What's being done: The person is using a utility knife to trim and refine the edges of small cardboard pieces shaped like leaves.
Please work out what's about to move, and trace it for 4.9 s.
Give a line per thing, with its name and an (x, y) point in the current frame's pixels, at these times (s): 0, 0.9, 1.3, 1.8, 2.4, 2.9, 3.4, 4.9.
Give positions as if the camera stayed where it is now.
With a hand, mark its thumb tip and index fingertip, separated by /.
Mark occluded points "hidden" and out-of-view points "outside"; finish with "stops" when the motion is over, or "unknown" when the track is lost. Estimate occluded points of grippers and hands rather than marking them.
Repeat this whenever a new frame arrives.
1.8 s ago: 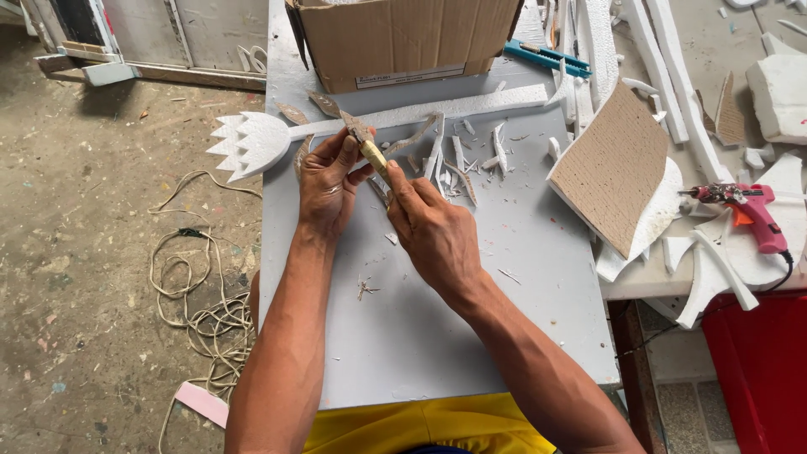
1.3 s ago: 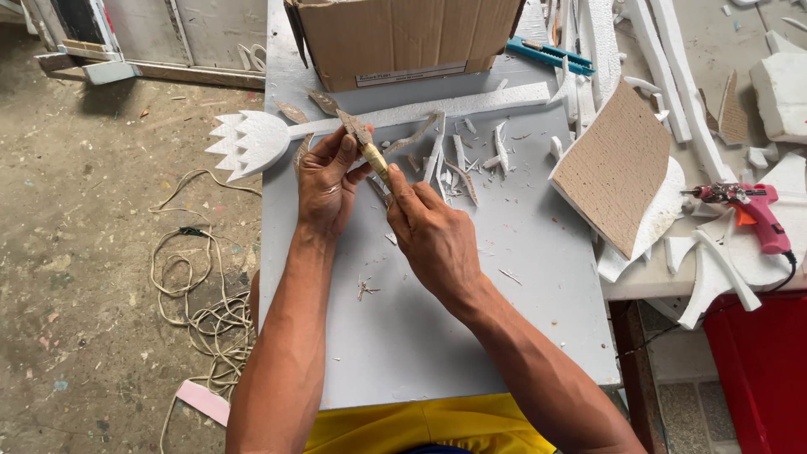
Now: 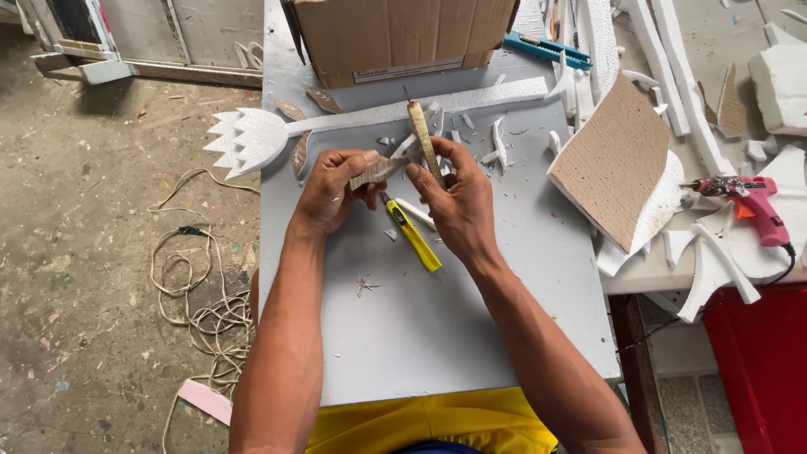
tape-wrapped utility knife: (422, 136) (434, 130) (455, 125) (460, 133) (435, 133) (451, 128) (433, 128) (412, 184)
small cardboard leaf: (377, 172) (404, 170) (415, 168) (391, 196) (400, 176) (398, 150) (385, 144) (400, 138)
left hand: (373, 153)/(385, 163) (407, 183)/(408, 187) (399, 168)/(408, 164) (426, 217)/(414, 195) (418, 191)/(407, 148) (398, 159)/(393, 138) (380, 143)/(388, 129) (389, 145)/(388, 141)
right hand: (407, 167)/(424, 142) (415, 160)/(430, 139) (429, 155)/(448, 132) (435, 154)/(452, 143) (415, 156)/(430, 140) (426, 151)/(445, 137) (411, 155)/(429, 142) (419, 220)/(420, 196)

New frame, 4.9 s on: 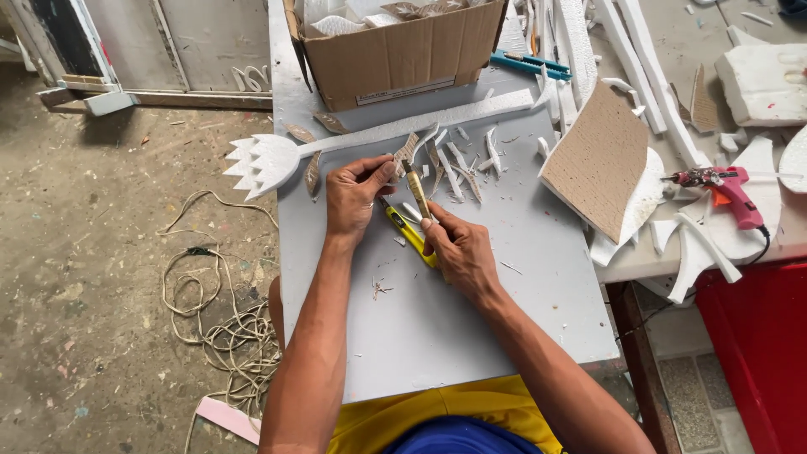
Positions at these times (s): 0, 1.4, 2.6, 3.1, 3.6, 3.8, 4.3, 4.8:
tape-wrapped utility knife: (417, 194) (416, 197) (404, 200) (415, 192) (453, 166) (452, 167) (425, 189) (421, 192)
small cardboard leaf: (403, 154) (400, 155) (398, 151) (401, 152) (432, 175) (423, 171) (403, 157) (404, 158)
left hand: (395, 161)/(392, 157) (393, 158)/(388, 154) (391, 161)/(386, 154) (392, 160)/(389, 155) (424, 185)/(421, 176) (416, 179)/(413, 172) (397, 165)/(394, 155) (398, 167)/(394, 155)
right hand: (426, 226)/(425, 205) (422, 227)/(424, 201) (409, 226)/(414, 204) (421, 223)/(420, 203) (417, 188)/(437, 181) (419, 194)/(437, 179) (436, 218)/(435, 194) (432, 217)/(431, 194)

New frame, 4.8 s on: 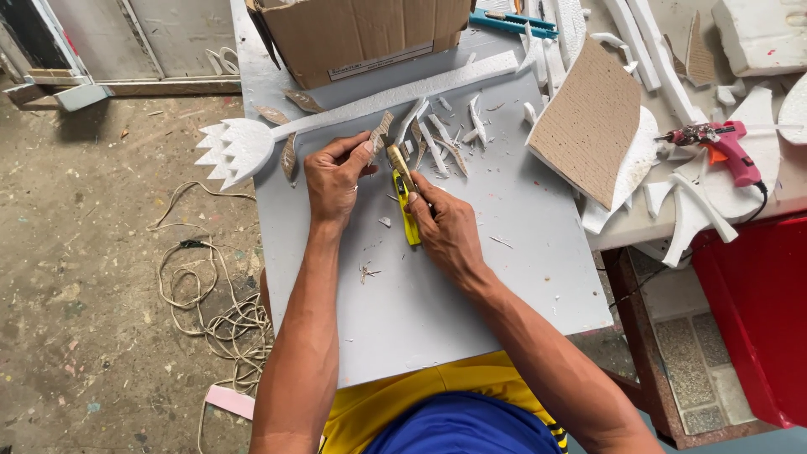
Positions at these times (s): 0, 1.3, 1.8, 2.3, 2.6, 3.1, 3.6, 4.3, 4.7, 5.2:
tape-wrapped utility knife: (401, 169) (395, 167) (400, 168) (392, 169) (389, 170) (387, 172) (399, 169) (403, 153) (409, 149) (417, 146)
small cardboard leaf: (380, 134) (379, 132) (377, 132) (377, 131) (376, 131) (375, 131) (374, 131) (386, 163) (381, 149) (377, 150)
left hand: (374, 144)/(369, 131) (375, 143)/(369, 132) (372, 144)/(366, 133) (371, 143)/(365, 132) (370, 142)/(365, 133) (370, 143)/(364, 133) (369, 141)/(363, 131) (384, 159)/(381, 142) (388, 156)/(390, 136) (381, 145)/(376, 134)
right hand: (413, 195)/(412, 170) (407, 195)/(406, 171) (414, 196)/(411, 172) (405, 198)/(404, 173) (400, 201)/(400, 173) (397, 201)/(396, 175) (408, 196)/(408, 173) (388, 183)/(398, 183) (398, 178)/(403, 181) (408, 171)/(406, 170)

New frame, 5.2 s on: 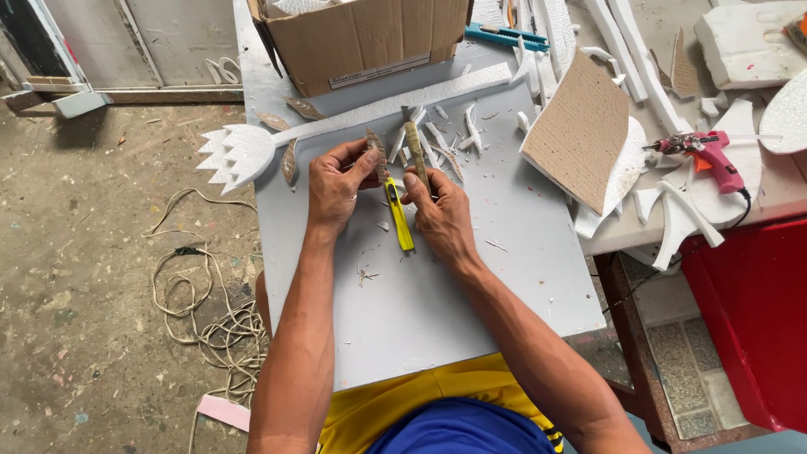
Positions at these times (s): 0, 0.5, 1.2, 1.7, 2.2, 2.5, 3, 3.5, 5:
tape-wrapped utility knife: (416, 151) (431, 146) (443, 141) (435, 140) (396, 162) (400, 162) (395, 164) (395, 165) (389, 173)
small cardboard leaf: (377, 155) (382, 150) (397, 162) (369, 136) (356, 130) (360, 131) (363, 131) (364, 131) (349, 139)
left hand: (381, 150)/(376, 140) (383, 157)/(380, 142) (384, 164)/(381, 149) (364, 149)/(357, 153) (361, 148)/(357, 130) (368, 146)/(362, 137) (369, 145)/(361, 132) (368, 146)/(360, 131) (350, 141)/(331, 125)
right hand: (407, 175)/(405, 174) (412, 173)/(413, 178) (416, 167)/(418, 167) (424, 165)/(422, 160) (403, 188)/(405, 164) (407, 185)/(409, 155) (406, 190)/(402, 162) (407, 192)/(402, 165) (403, 198)/(397, 172)

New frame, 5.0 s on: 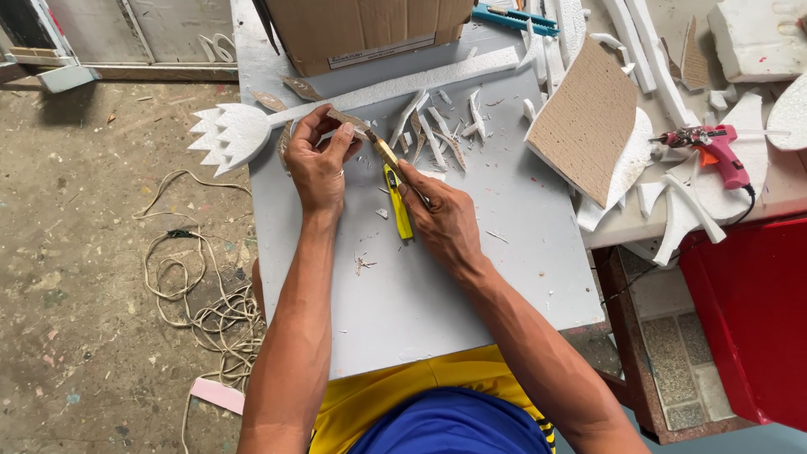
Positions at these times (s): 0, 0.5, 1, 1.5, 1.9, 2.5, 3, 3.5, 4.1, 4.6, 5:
tape-wrapped utility knife: (391, 159) (390, 159) (389, 161) (383, 158) (382, 158) (386, 160) (405, 149) (408, 143) (388, 158) stops
small cardboard leaf: (349, 122) (351, 123) (350, 123) (350, 123) (351, 125) (352, 124) (360, 128) (389, 148) (355, 126) stops
left hand: (350, 125)/(331, 107) (353, 125)/(337, 110) (351, 125)/(336, 111) (352, 125)/(337, 111) (353, 125)/(338, 112) (352, 125)/(336, 112) (354, 124)/(341, 113) (391, 148)/(379, 137) (350, 124)/(342, 118) stops

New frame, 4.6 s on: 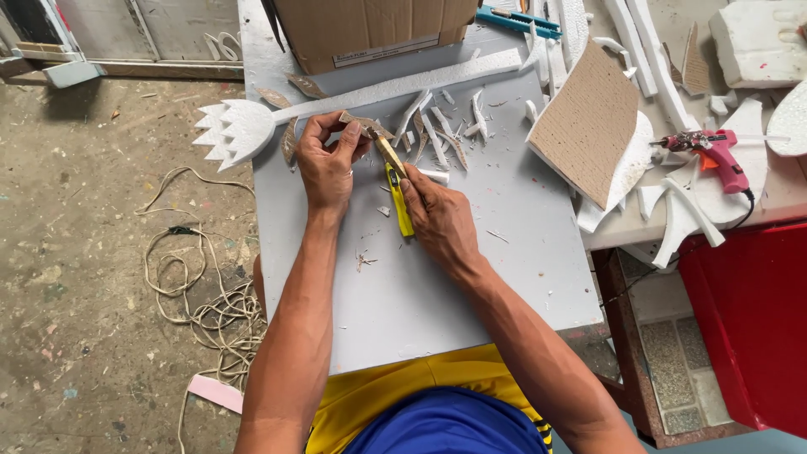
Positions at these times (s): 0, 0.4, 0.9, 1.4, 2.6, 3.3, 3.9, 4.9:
tape-wrapped utility knife: (391, 155) (390, 156) (387, 156) (385, 156) (440, 138) (462, 124) (475, 124) (464, 129)
small cardboard leaf: (364, 125) (363, 125) (363, 125) (366, 125) (384, 152) (413, 150) (417, 143) outside
left hand: (355, 122)/(347, 115) (357, 121)/(349, 115) (356, 122)/(346, 115) (357, 122)/(347, 114) (392, 148)/(382, 134) (396, 150)/(394, 139) (391, 145)/(390, 135) outside
right hand: (404, 180)/(401, 161) (405, 181)/(402, 161) (401, 186)/(401, 159) (402, 186)/(399, 161) (423, 170)/(433, 159) (433, 156)/(445, 147) (446, 155)/(450, 145) (441, 160)/(441, 152)

